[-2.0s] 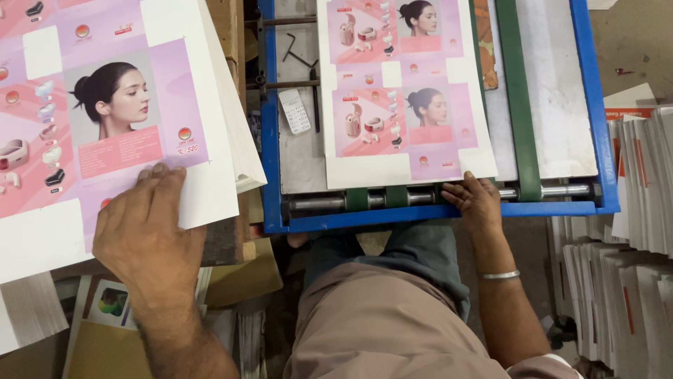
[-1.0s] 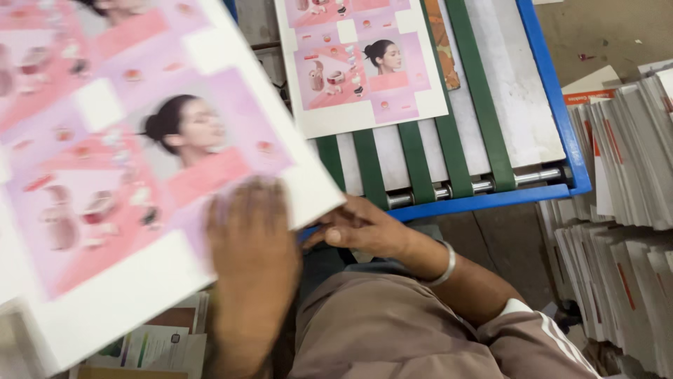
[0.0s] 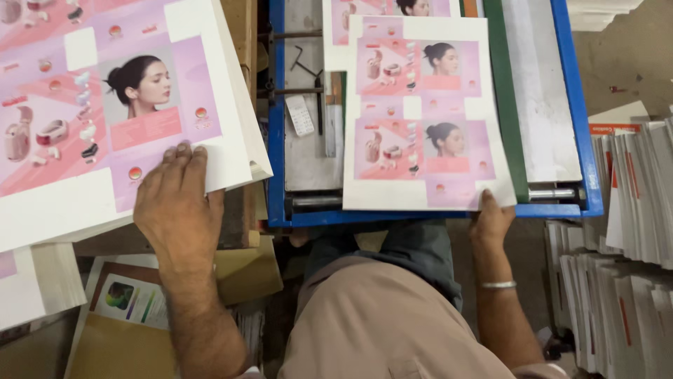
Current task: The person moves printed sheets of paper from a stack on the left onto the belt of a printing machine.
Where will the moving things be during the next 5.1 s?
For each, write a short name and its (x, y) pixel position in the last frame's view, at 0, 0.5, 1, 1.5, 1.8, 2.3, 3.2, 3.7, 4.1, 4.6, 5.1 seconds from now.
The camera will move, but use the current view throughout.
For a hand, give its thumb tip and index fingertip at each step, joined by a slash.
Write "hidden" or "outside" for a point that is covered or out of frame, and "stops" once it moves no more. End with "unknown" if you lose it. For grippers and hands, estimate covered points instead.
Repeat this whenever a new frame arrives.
pink printed sheet: (423, 112) (414, 143) (413, 107) (416, 70) (448, 38) (448, 38) (448, 38) (448, 38) hidden hidden hidden
pink printed sheet: (105, 89) (122, 84) (121, 82) (145, 77) (187, 115) (205, 110) (294, 45) (411, 76) (400, 103) (396, 73) (410, 28)
pink printed sheet: hidden hidden hidden hidden hidden hidden (128, 87) (117, 88) (121, 74) (107, 80) (128, 67)
left hand: (215, 178)/(198, 151) (214, 181)/(199, 159) (219, 195)/(209, 165) (222, 204)/(201, 169) (258, 180)/(252, 143) (267, 184)/(265, 142) (269, 188)/(238, 145) (210, 169)/(196, 146) (201, 168)/(188, 144) (204, 168)/(188, 152) (201, 185)/(189, 154)
right hand: (486, 192)/(497, 179) (470, 229)/(473, 221) (467, 191)/(471, 182) (462, 172)/(459, 176) (460, 198)/(454, 195) (450, 191)/(443, 188) (428, 138)/(424, 134) (485, 166)/(490, 164) (471, 208)/(475, 200) (465, 164)/(470, 158) (464, 166)/(457, 168)

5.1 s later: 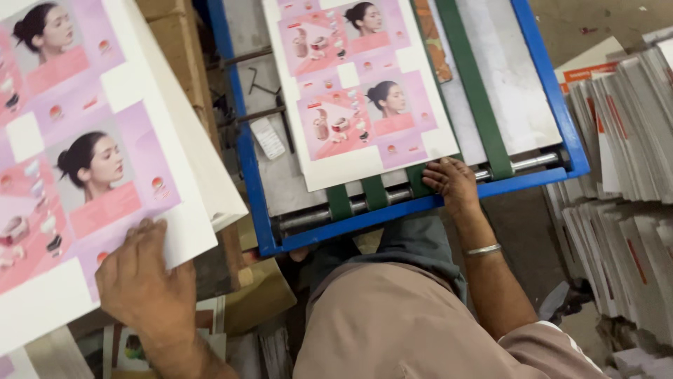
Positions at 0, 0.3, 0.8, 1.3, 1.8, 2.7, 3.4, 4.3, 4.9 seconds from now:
pink printed sheet: (79, 158) (69, 149) (52, 174) (182, 129) (363, 96) (334, 128) (297, 84) stops
pink printed sheet: hidden hidden hidden outside (37, 184) (49, 179) (43, 182) (107, 172) (328, 85)
pink printed sheet: hidden hidden hidden hidden hidden hidden hidden outside (33, 190)
left hand: (180, 252)/(161, 226) (147, 255)/(128, 229) (177, 240)/(154, 213) (275, 250)/(236, 213) (186, 234)/(157, 208) (178, 233)/(157, 224) (182, 237)/(157, 224) (265, 232)/(244, 199) (193, 230)/(146, 199)
right hand: (447, 159)/(440, 161) (438, 168)/(432, 167) (364, 182)/(351, 170) (383, 149)/(378, 134) (461, 150)/(468, 136) (443, 186)/(444, 177) (438, 158)/(433, 159) (344, 215)/(319, 197) (440, 140)/(445, 125)

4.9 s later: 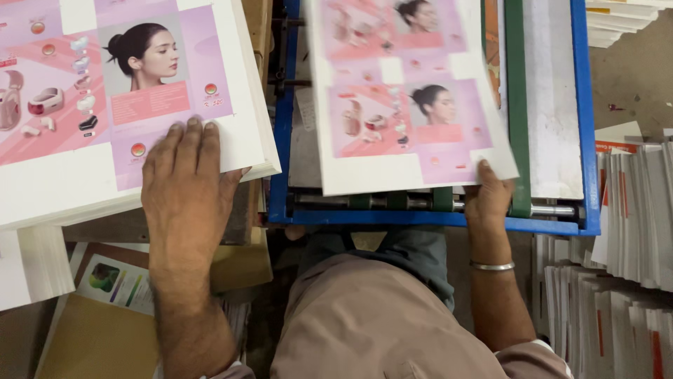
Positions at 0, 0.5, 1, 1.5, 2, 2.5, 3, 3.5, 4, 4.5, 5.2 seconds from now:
pink printed sheet: (405, 74) (421, 123) (413, 131) (415, 98) (423, 58) (423, 58) (423, 58) hidden hidden hidden hidden
pink printed sheet: (116, 79) (127, 79) (130, 75) (125, 77) (123, 77) (94, 74) (293, 68) (475, 76) (431, 122) (434, 116) (406, 91)
pink printed sheet: hidden hidden hidden hidden hidden (213, 103) (213, 103) (204, 74) (176, 87) (166, 87) (116, 129)
left hand: (242, 172)/(210, 126) (233, 170)/(212, 135) (223, 167)/(207, 152) (225, 172)/(207, 156) (200, 183)/(182, 151) (147, 168)/(140, 136) (355, 231)/(341, 183) (235, 172)/(213, 144) (241, 177)/(221, 148) (229, 157)/(214, 147) (234, 173)/(223, 147)
right hand: (482, 161)/(490, 148) (480, 212)/(487, 201) (467, 223)/(470, 214) (467, 183)/(469, 176) (470, 192)/(460, 189) (429, 177)/(420, 170) (382, 170)/(372, 155) (502, 162)/(511, 154) (485, 224)/(491, 214) (480, 219)/(486, 210) (485, 180)/(477, 180)

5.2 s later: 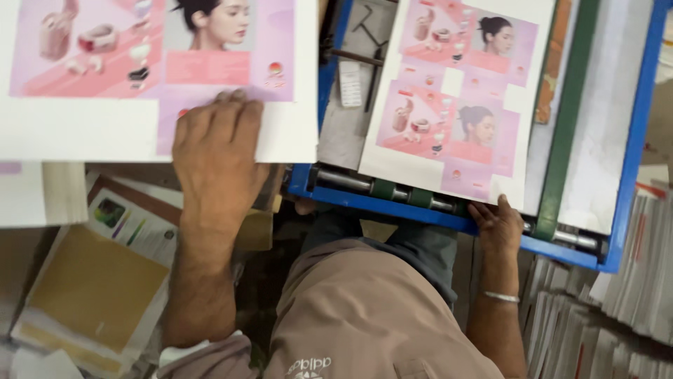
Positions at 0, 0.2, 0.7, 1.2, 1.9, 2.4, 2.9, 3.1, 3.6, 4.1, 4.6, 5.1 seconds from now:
pink printed sheet: (461, 84) (505, 4) (505, 4) (505, 4) (505, 4) (505, 4) (505, 4) hidden hidden hidden hidden hidden
pink printed sheet: (153, 58) (138, 75) (222, 107) (418, 62) (468, 109) (474, 128) (502, 100) (508, 82) (547, 24) stops
pink printed sheet: hidden hidden (50, 92) (50, 92) (151, 57) (174, 16) outside outside outside outside (369, 16) (497, 83)
pink printed sheet: hidden hidden hidden hidden hidden hidden hidden hidden hidden hidden (130, 5) outside
left hand: (259, 134)/(255, 104) (261, 147)/(254, 97) (396, 175)/(397, 133) (315, 147)/(282, 83) (285, 144)/(277, 99) (265, 111)/(255, 81) (266, 110)/(246, 82) (264, 111)/(245, 84) (262, 116)/(243, 86) (256, 97)/(247, 59) (348, 189)/(335, 130) (260, 122)/(256, 84)
right hand: (504, 197)/(495, 196) (503, 203)/(491, 200) (432, 194)/(413, 154) (507, 168)/(519, 148) (516, 209)/(526, 197) (482, 249)/(490, 239) (490, 218)/(496, 211) (490, 201)/(495, 195) (494, 202)/(484, 199) (451, 173)/(438, 160) (462, 152)/(457, 137) (528, 191)/(539, 182)

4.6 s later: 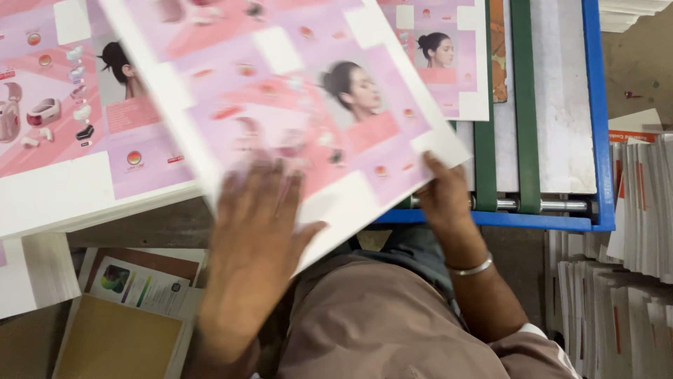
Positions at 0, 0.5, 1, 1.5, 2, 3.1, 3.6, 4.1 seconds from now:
pink printed sheet: (289, 74) (441, 88) (414, 146) (416, 140) (417, 101) (419, 59) (419, 59) hidden
pink printed sheet: (74, 111) (121, 92) (131, 92) (134, 92) (127, 95) (112, 98) (224, 101) (412, 77)
pink printed sheet: hidden hidden hidden hidden hidden hidden (56, 135) (120, 98)
left hand: (320, 222)/(295, 171) (226, 176)/(213, 143) (218, 188)/(209, 150) (216, 187)/(208, 165) (221, 184)/(208, 166) (182, 193)/(180, 146) (368, 228)/(349, 176) (227, 173)/(200, 129)
right hand: (429, 155)/(422, 142) (505, 176)/(514, 164) (472, 241)/(475, 230) (471, 233)/(472, 224) (470, 190)/(470, 184) (443, 184)/(434, 179) (377, 177)/(369, 160) (491, 161)/(498, 149)

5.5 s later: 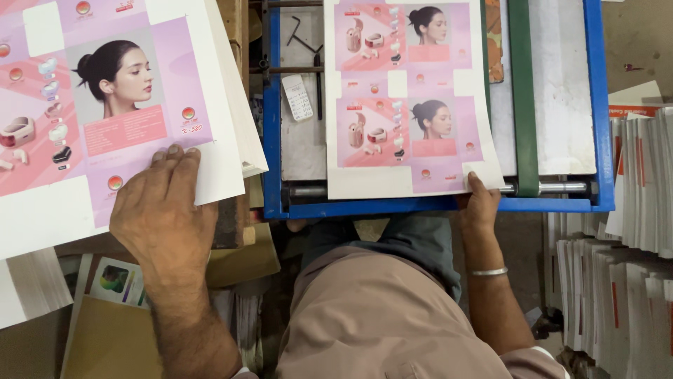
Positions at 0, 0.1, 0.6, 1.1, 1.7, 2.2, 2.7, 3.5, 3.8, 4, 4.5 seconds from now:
pink printed sheet: (408, 84) (407, 78) (397, 55) (397, 55) (397, 55) (397, 55) (397, 55) hidden hidden hidden hidden
pink printed sheet: (103, 95) (102, 96) (89, 99) (73, 111) (296, 97) (425, 88) (407, 134) (403, 90) (399, 63) stops
pink printed sheet: hidden hidden hidden hidden (64, 120) (105, 101) (110, 90) (80, 97) (79, 98) (79, 95) (57, 87)
left hand: (198, 174)/(189, 158) (199, 176)/(189, 158) (200, 197)/(180, 161) (149, 177)/(144, 151) (279, 218)/(241, 165) (200, 170)/(180, 144) (203, 173)/(183, 150) (199, 173)/(182, 160) (204, 166)/(182, 143) (210, 183)/(183, 142) (121, 165)/(104, 136)
right hand: (472, 173)/(473, 164) (472, 167)/(470, 160) (468, 175)/(460, 174) (417, 163)/(404, 152) (448, 143)/(451, 126) (495, 175)/(505, 162) (473, 229)/(476, 220) (474, 177)/(466, 175) (471, 181)/(464, 178) (471, 181)/(464, 178) (433, 167)/(423, 157)

